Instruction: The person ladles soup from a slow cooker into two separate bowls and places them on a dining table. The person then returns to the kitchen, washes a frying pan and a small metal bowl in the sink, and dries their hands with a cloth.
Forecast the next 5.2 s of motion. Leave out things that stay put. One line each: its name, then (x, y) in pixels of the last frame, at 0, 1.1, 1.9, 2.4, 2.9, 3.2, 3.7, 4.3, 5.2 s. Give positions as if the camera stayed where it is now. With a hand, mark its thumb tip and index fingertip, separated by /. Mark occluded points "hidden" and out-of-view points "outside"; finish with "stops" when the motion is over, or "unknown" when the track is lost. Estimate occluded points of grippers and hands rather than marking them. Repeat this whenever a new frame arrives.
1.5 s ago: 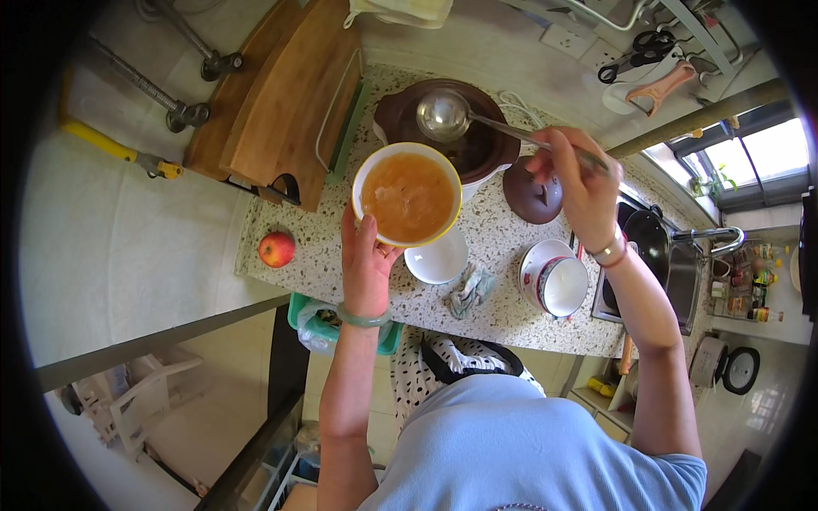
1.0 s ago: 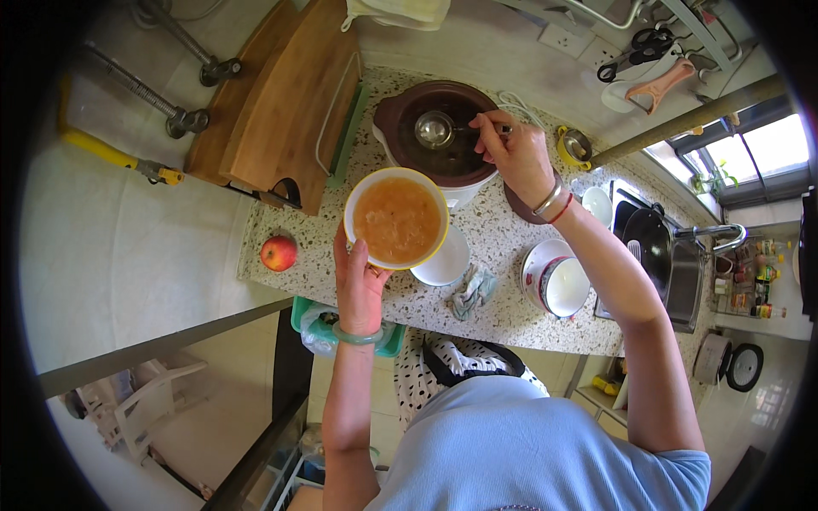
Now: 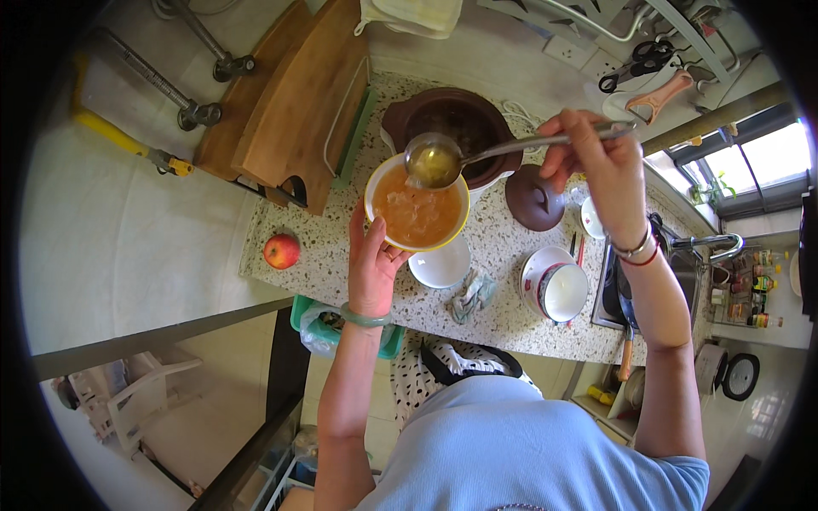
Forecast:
yellow-rimmed bowl: (417, 204) (374, 256) (365, 265) stops
steel ladle: (498, 149) (468, 176) hidden hidden hidden (493, 181) stops
small metal spoon: hidden hidden hidden hidden hidden hidden (532, 183) (398, 321) (380, 283)
left hand: (379, 221)/(372, 196) (344, 266)/(346, 255) (380, 219)/(356, 195) (483, 211)/(476, 188) (479, 219)/(472, 205) (478, 220)/(478, 196) (412, 228)/(475, 196) (374, 329)/(382, 310) (340, 271)/(345, 262)
right hand: (569, 115)/(541, 133) (488, 199)/(483, 186) (488, 199)/(497, 182) (691, 55)/(674, 52) unknown

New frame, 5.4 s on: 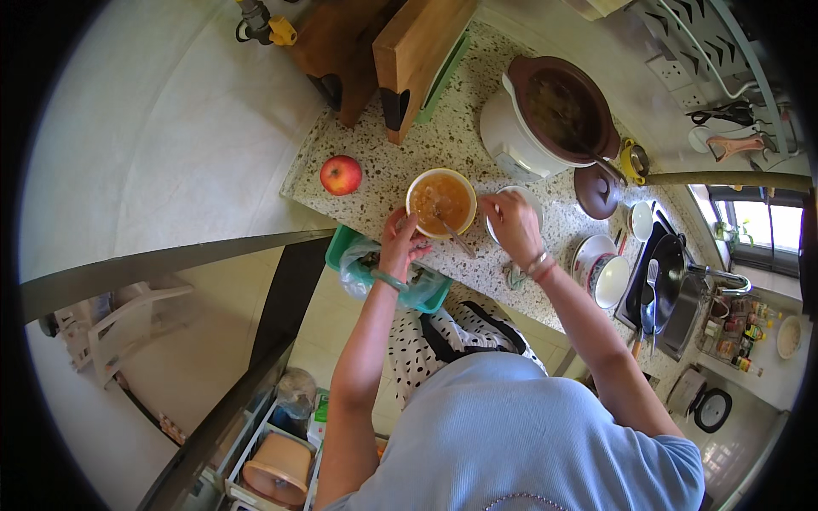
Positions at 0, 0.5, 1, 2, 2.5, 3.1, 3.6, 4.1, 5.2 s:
yellow-rimmed bowl: (441, 203) (437, 211) (379, 282) (153, 370) (95, 302) (71, 233) (68, 200) (61, 210) (73, 291)
small metal spoon: (451, 230) (456, 239) (408, 305) (179, 371) (113, 302) (82, 235) (77, 201) (70, 207) (80, 287)
left hand: (412, 216)/(408, 209) (416, 230)/(408, 214) (357, 301)/(342, 276) (165, 383)/(168, 372) (105, 321)/(112, 314) (75, 248)/(82, 244) (70, 214)/(77, 211) (66, 225)/(71, 220) (81, 303)/(83, 300)
right hand: (484, 206)/(483, 205) (471, 191)/(474, 196) (420, 241)/(427, 242) (158, 328)/(163, 334) (102, 268)/(110, 276) (80, 207)/(84, 215) (76, 177)/(80, 183) (67, 190)/(70, 196) (74, 277)/(80, 280)

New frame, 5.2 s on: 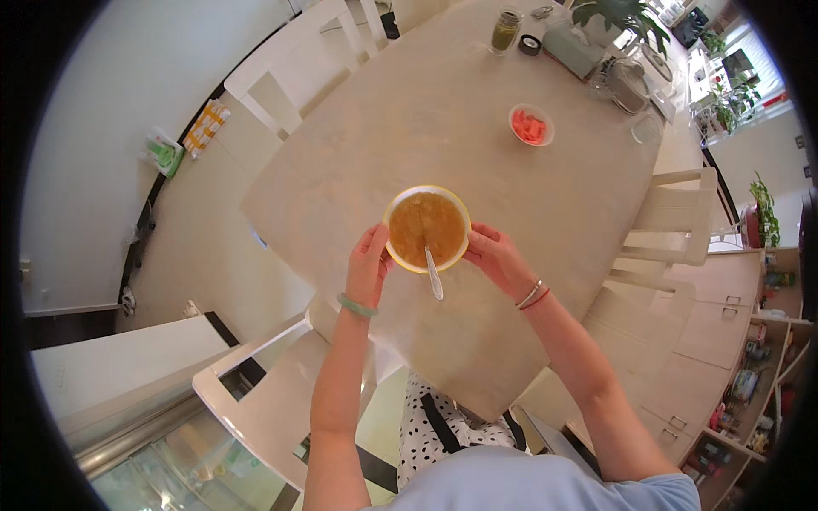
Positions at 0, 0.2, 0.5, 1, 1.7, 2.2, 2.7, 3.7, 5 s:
yellow-rimmed bowl: (427, 230) (390, 189) (356, 159) (344, 156) (344, 156) (344, 156) (344, 156) hidden hidden
small metal spoon: (431, 268) (396, 227) (363, 192) (350, 186) (363, 170) (352, 179) hidden hidden hidden
left hand: (380, 228)/(392, 223) (353, 189)/(366, 188) (329, 158)/(329, 158) (306, 186)/(320, 193) (350, 263)/(366, 267) (352, 333)/(370, 334) (388, 476)/(383, 463) outside outside
right hand: (473, 230)/(455, 224) (434, 193)/(421, 192) (395, 161)/(387, 166) (365, 189)/(366, 213) (376, 196)/(393, 206) (372, 306)/(393, 320) (328, 423)/(304, 376) outside outside

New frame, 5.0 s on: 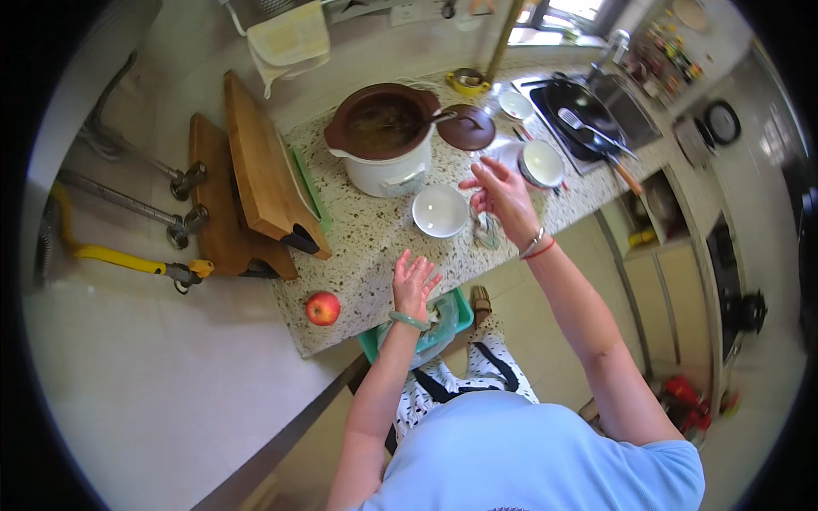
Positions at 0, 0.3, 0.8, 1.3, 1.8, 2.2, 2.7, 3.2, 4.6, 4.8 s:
steel ladle: (432, 120) (426, 120) (425, 101) (430, 100) (425, 96) (421, 83) (429, 66) (450, 112) (415, 102) (416, 97)
white bowl with pale teal rim: (440, 211) (440, 215) (440, 218) (428, 207) (413, 174) (405, 163) (401, 140) (404, 137) (412, 167) (410, 165)
left hand: (424, 260)/(408, 251) (433, 239)/(415, 237) (436, 247)/(419, 240) (423, 247)/(404, 244) (407, 211)/(382, 218) (394, 194)/(374, 208) (390, 166)/(372, 183) (392, 170)/(378, 175) (402, 209)/(387, 208) (401, 205)/(382, 207)
right hand: (477, 165)/(480, 159) (430, 125)/(430, 120) (440, 109)/(434, 106) (435, 78)/(434, 94) (438, 63)/(436, 82) (435, 42)/(432, 62) (452, 12)/(447, 37) (497, 138)/(487, 123) (422, 78)/(420, 95) (427, 67)/(424, 86)

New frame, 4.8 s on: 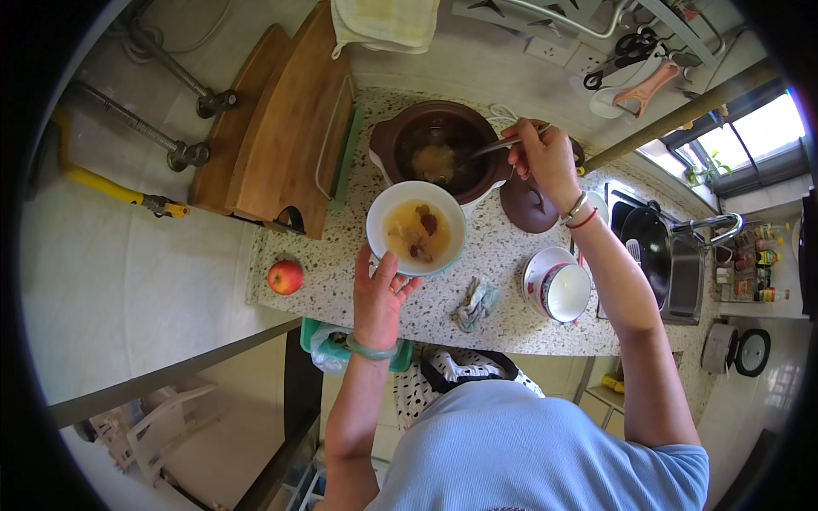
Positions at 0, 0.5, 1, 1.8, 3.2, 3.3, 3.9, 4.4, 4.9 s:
steel ladle: (483, 149) (495, 125) (495, 156) (482, 153) (487, 144) (494, 136) (488, 160) (487, 155) (482, 156)
white bowl with pale teal rim: (417, 227) (417, 214) (427, 186) (404, 213) (402, 222) (405, 219) (423, 191) (419, 196) (405, 223)
left hand: (390, 255)/(380, 236) (389, 238)/(375, 226) (397, 210)/(384, 200) (374, 240)/(362, 225) (372, 249)/(361, 232) (375, 245)/(364, 229) (390, 217)/(383, 203) (388, 222)/(384, 205) (373, 249)/(371, 231)
right hand: (520, 122)/(506, 139) (556, 90)/(535, 109) (573, 114)/(546, 136) (506, 190)/(507, 177) (533, 111)/(518, 130) (545, 101)/(528, 120) (564, 126)/(541, 145) (545, 217)/(544, 201) (508, 164)/(505, 159)

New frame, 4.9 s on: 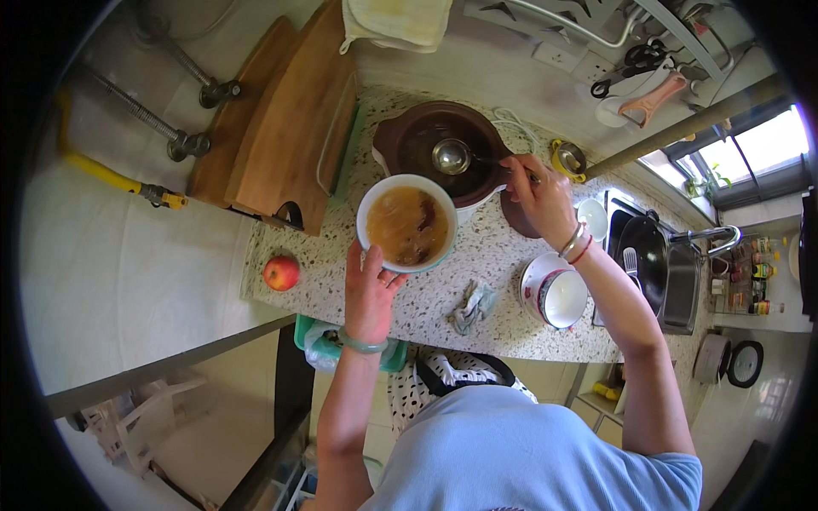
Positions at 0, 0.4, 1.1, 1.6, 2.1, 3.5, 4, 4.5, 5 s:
steel ladle: (486, 160) (471, 160) (467, 157) (462, 144) (481, 152) (494, 170) (494, 163) (477, 193) (485, 199)
white bowl with pale teal rim: (406, 224) (399, 234) (394, 234) (394, 235) (397, 233) (419, 208) (414, 226) (405, 269) (405, 275)
left hand: (373, 249)/(371, 230) (366, 258)/(365, 240) (363, 260)/(357, 241) (362, 262)/(355, 242) (366, 259)/(360, 239) (386, 232)/(378, 213) (378, 250)/(377, 229) (380, 283)/(380, 265) (381, 284)/(384, 271)
right hand: (511, 169)/(509, 164) (491, 159)/(490, 162) (478, 157)/(483, 155) (479, 121)/(472, 138) (516, 122)/(501, 139) (582, 153)/(556, 164) (521, 185)/(518, 174) (489, 229)/(480, 200) (537, 210)/(528, 191)

